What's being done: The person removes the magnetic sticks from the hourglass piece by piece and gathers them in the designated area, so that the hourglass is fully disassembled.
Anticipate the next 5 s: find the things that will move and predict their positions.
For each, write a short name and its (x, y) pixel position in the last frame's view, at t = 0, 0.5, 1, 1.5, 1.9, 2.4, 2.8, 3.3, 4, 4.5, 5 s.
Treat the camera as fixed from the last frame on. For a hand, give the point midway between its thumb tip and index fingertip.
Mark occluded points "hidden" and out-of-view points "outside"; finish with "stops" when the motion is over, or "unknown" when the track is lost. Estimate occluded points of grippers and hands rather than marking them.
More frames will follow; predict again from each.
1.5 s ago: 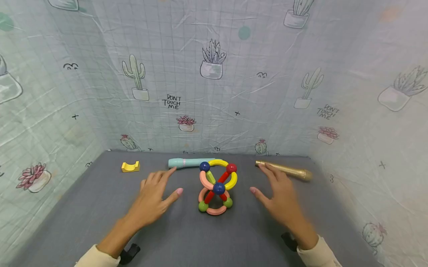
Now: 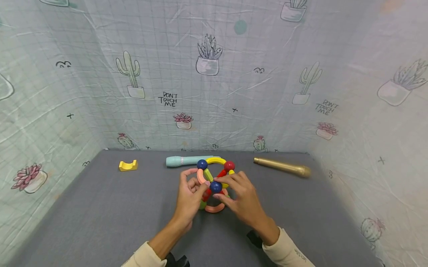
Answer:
pink curved magnetic stick: (201, 177) (200, 176) (200, 180) (181, 187) (156, 190) (122, 198) (111, 208) (109, 211) (105, 217) stops
left hand: (201, 176) (200, 176) (201, 179) (182, 185) (157, 187) (124, 198) (115, 204) (112, 202) (213, 190) (218, 189) (217, 187)

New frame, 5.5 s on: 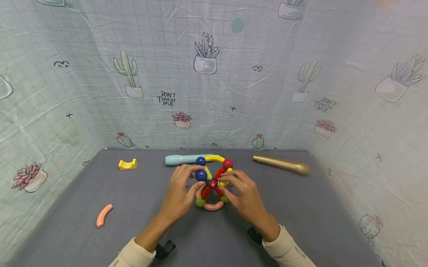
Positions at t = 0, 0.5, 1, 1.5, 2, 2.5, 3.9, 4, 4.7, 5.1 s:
blue magnetic ball: (201, 175) (164, 168) (157, 173) stops
red straight magnetic stick: (213, 184) (213, 184) (213, 184) (213, 184) (213, 184) (213, 184) (214, 183) (215, 183) (239, 182) (269, 188)
left hand: (203, 176) (164, 169) (157, 173) (160, 172) (192, 156) (209, 153) stops
right hand: (218, 186) (217, 186) (218, 186) (218, 187) (218, 187) (218, 187) (215, 181) (216, 180) (239, 178) (270, 183)

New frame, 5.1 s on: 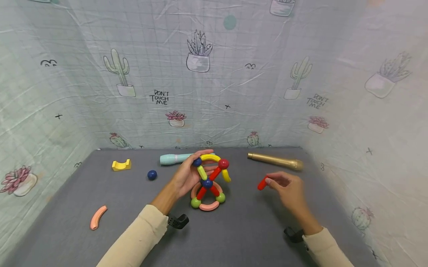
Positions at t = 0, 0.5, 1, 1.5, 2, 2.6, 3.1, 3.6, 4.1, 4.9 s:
red straight magnetic stick: (263, 184) (285, 199) (290, 201) stops
yellow curved magnetic stick: (225, 175) (225, 175) (225, 175) (225, 175) (225, 175) (225, 175) (229, 178) (226, 186) (189, 198) (118, 215)
blue magnetic ball: (197, 162) (197, 162) (200, 160) (204, 157) stops
left hand: (205, 152) (205, 152) (208, 151) (212, 151) (206, 149) (223, 175) (228, 176) (226, 181) (189, 191) (120, 208)
right hand: (264, 179) (285, 194) (283, 187) (237, 159) (220, 152) (221, 149) (218, 154) (218, 156) (217, 155) (214, 154)

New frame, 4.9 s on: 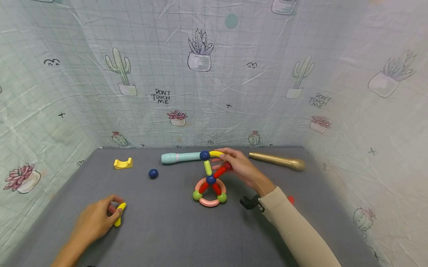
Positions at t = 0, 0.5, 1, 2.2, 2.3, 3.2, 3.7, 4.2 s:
blue magnetic ball: (205, 155) (204, 155) (205, 156) (185, 154) (177, 155) (140, 171) stops
left hand: (122, 207) (140, 190) (203, 158) (187, 156) (179, 156) (140, 173) (154, 162) (201, 156)
right hand: (215, 153) (209, 155) (208, 155) (209, 153) (209, 153) (208, 154) (208, 153) (211, 144)

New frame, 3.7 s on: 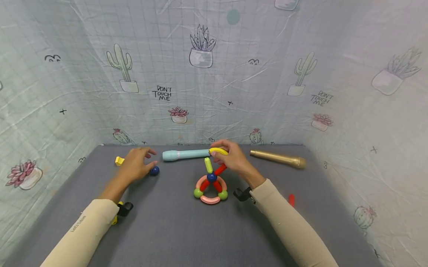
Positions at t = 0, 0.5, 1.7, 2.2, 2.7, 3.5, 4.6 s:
yellow curved magnetic stick: (219, 150) (215, 152) (215, 151) (197, 150) (156, 184) (126, 213) hidden
red magnetic ball: hidden hidden (228, 159) (228, 159) (227, 159) (223, 155) (218, 153)
red straight magnetic stick: (220, 170) (220, 170) (220, 170) (220, 170) (220, 170) (216, 166) (212, 165)
left hand: (155, 159) (202, 154) (211, 151) (192, 148) (153, 180) (128, 207) (196, 158)
right hand: (209, 151) (212, 142) (221, 158) (222, 157) (223, 159) (220, 155) (212, 158)

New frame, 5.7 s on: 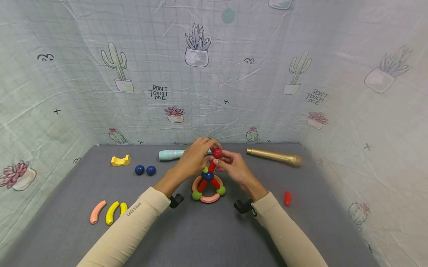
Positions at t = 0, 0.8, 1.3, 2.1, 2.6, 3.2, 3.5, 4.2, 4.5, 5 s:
red magnetic ball: (217, 153) (184, 147) (139, 158) (128, 170) (125, 173) stops
red straight magnetic stick: (212, 166) (213, 165) (213, 163) (213, 162) (213, 163) (214, 163) (222, 161) (264, 177) (270, 184) (271, 185)
left hand: (215, 154) (183, 149) (137, 160) (128, 168) (171, 166) (207, 172) (209, 173) (209, 174) (209, 174) (206, 172)
right hand: (212, 157) (212, 159) (209, 162) (208, 165) (208, 166) (210, 165) (219, 162) (262, 178) (268, 186) (260, 178)

